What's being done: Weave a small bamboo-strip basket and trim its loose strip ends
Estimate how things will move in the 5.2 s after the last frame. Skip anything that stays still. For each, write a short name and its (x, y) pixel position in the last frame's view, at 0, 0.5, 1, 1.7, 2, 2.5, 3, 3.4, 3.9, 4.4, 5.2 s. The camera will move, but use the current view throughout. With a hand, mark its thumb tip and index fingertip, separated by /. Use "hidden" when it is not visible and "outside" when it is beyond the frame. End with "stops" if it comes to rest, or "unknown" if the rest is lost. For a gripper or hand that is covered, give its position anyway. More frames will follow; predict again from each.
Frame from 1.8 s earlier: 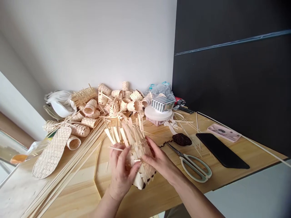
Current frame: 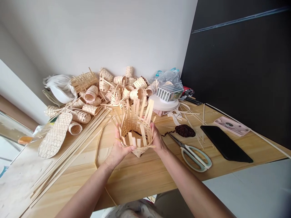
partly woven bamboo basket with dark yarn trim: (136, 132) (138, 130) (138, 130) (138, 126) (140, 127) (137, 127) (134, 127) (135, 127) (135, 133) (140, 136) (139, 124)
left hand: (136, 144)/(120, 120) (129, 135)/(124, 122) (135, 147)/(135, 127) (138, 133)/(144, 138) (141, 133)/(149, 137) (141, 139)/(148, 133) (133, 145)/(121, 113) (138, 143)/(119, 119) (127, 142)/(118, 113) (125, 129)/(123, 116) (144, 136)/(121, 112)
right hand: (152, 121)/(140, 116) (153, 113)/(142, 113) (152, 112)/(139, 115) (159, 141)/(157, 128) (148, 147)/(146, 129) (144, 138)/(144, 143) (144, 143)/(140, 141) (144, 137)/(147, 142) (151, 141)/(153, 135) (160, 122)/(160, 114) (148, 124)/(149, 111)

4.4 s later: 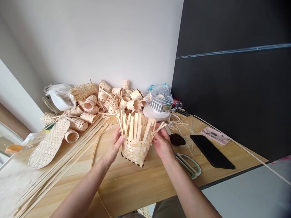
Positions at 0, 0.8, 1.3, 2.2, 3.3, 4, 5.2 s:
partly woven bamboo basket with dark yarn trim: (137, 144) (136, 132) (137, 139) (133, 130) (133, 130) (133, 132) (140, 142)
left hand: (123, 136)/(121, 124) (140, 143)/(119, 121) (135, 136)/(127, 125) (131, 123)/(125, 119) (129, 122)/(127, 117) unknown
right hand: (154, 131)/(154, 124) (144, 132)/(145, 120) (147, 127)/(140, 126) (140, 122)/(138, 122) (134, 119)/(130, 119) (128, 133)/(128, 120) (140, 125)/(139, 127)

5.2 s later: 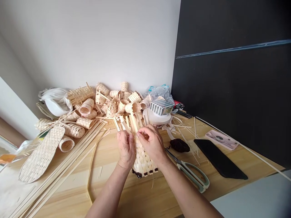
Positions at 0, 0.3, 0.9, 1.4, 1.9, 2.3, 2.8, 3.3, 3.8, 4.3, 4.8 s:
partly woven bamboo basket with dark yarn trim: (139, 153) (141, 154) (145, 153) (143, 175) (138, 170) (138, 168) (140, 170) (137, 172) (142, 176) (147, 181) (147, 182)
left hand: (129, 135)/(131, 141) (130, 136)/(132, 142) (140, 139)/(141, 145) (142, 168)/(135, 148) (139, 169)/(132, 149) (140, 164)/(135, 148) (144, 165)/(138, 155) (134, 169)/(126, 150) (141, 173)/(133, 153) (144, 179)/(138, 158) (144, 179)/(139, 157)
right hand: (139, 133)/(138, 135) (138, 137)/(140, 137) (145, 137)/(150, 143) (148, 141)/(150, 147) (144, 147)/(145, 143) (140, 149)/(139, 149) (143, 152)/(142, 150) (147, 153)/(146, 152) (145, 148)/(142, 144) (141, 146)/(137, 136) (143, 147)/(137, 146)

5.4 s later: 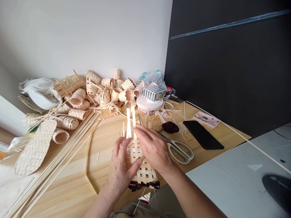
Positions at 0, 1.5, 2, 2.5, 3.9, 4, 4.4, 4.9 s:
partly woven bamboo basket with dark yarn trim: (139, 157) (126, 151) (128, 145) (130, 155) stops
left hand: (139, 156)/(132, 139) (110, 153)/(105, 139) (127, 145)/(119, 132) (128, 152)/(121, 137) (132, 152)/(122, 138) (133, 152)/(123, 139) (133, 153)/(125, 143) (133, 155)/(119, 137)
right hand: (142, 133)/(132, 131) (136, 143)/(137, 130) (132, 141)/(132, 131) (132, 138)/(135, 138) (127, 137)/(127, 133) (128, 137)/(128, 133) (129, 137)/(130, 134) (127, 129)/(130, 130)

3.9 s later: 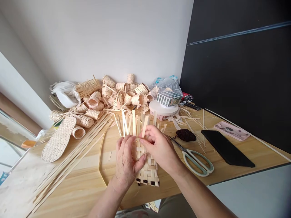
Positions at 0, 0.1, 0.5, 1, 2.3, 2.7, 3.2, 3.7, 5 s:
partly woven bamboo basket with dark yarn trim: (142, 155) (143, 156) (145, 156) (144, 156) (139, 152) (135, 152) (127, 153) (124, 148) (124, 150)
left hand: (146, 153)/(137, 138) (147, 152)/(138, 140) (148, 154)/(139, 143) (147, 157)/(134, 137) (133, 151)/(133, 136) (135, 143)/(131, 134) (125, 143)/(121, 137) (114, 143)/(115, 136) (127, 145)/(118, 135)
right hand: (142, 138)/(142, 135) (142, 138)/(143, 135) (143, 139)/(144, 136) (142, 130)/(145, 131) (145, 138)/(140, 133) (140, 137)/(136, 138) (132, 140)/(126, 142) (131, 146)/(129, 138) (126, 137)/(128, 135)

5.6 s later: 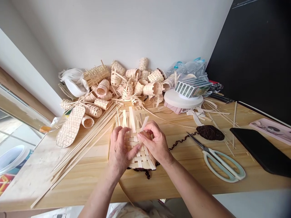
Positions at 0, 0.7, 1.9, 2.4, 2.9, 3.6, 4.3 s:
partly woven bamboo basket with dark yarn trim: (137, 148) (133, 152) (139, 154) (143, 157) (142, 159) (138, 163) (126, 145)
left hand: (141, 143)/(130, 130) (132, 146)/(125, 130) (136, 151)/(133, 134) (140, 155)/(139, 137) (135, 155)/(136, 137) (136, 160)/(125, 136) (126, 141)/(127, 140)
right hand: (140, 133)/(145, 135) (135, 133)/(134, 137) (138, 131)/(144, 138) (151, 132)/(155, 145) (154, 124)/(155, 136) (144, 131)/(141, 122) (141, 130)/(141, 120)

